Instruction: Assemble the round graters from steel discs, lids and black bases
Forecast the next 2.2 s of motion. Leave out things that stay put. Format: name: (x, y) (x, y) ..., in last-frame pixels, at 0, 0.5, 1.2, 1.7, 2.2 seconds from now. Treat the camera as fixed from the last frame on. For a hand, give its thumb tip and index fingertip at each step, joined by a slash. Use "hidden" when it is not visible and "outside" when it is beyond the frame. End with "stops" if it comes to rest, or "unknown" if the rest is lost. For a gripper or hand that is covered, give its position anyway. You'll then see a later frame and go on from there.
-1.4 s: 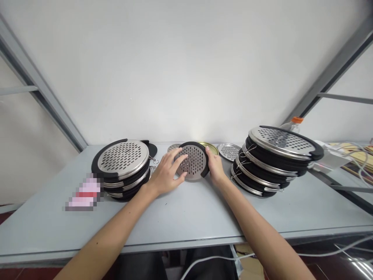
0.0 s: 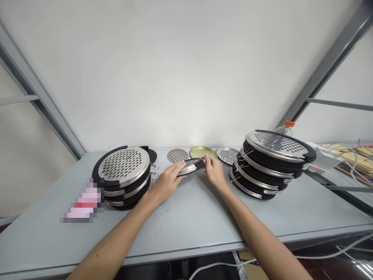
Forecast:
left hand: (185, 176)/(189, 164) (182, 171)/(185, 163) (176, 165)/(178, 154) (180, 167)/(180, 155) (179, 167)/(178, 160)
right hand: (205, 154)/(201, 158) (194, 167)/(193, 155) (203, 155)/(199, 157) (200, 160)/(196, 156) (205, 157)/(196, 153)

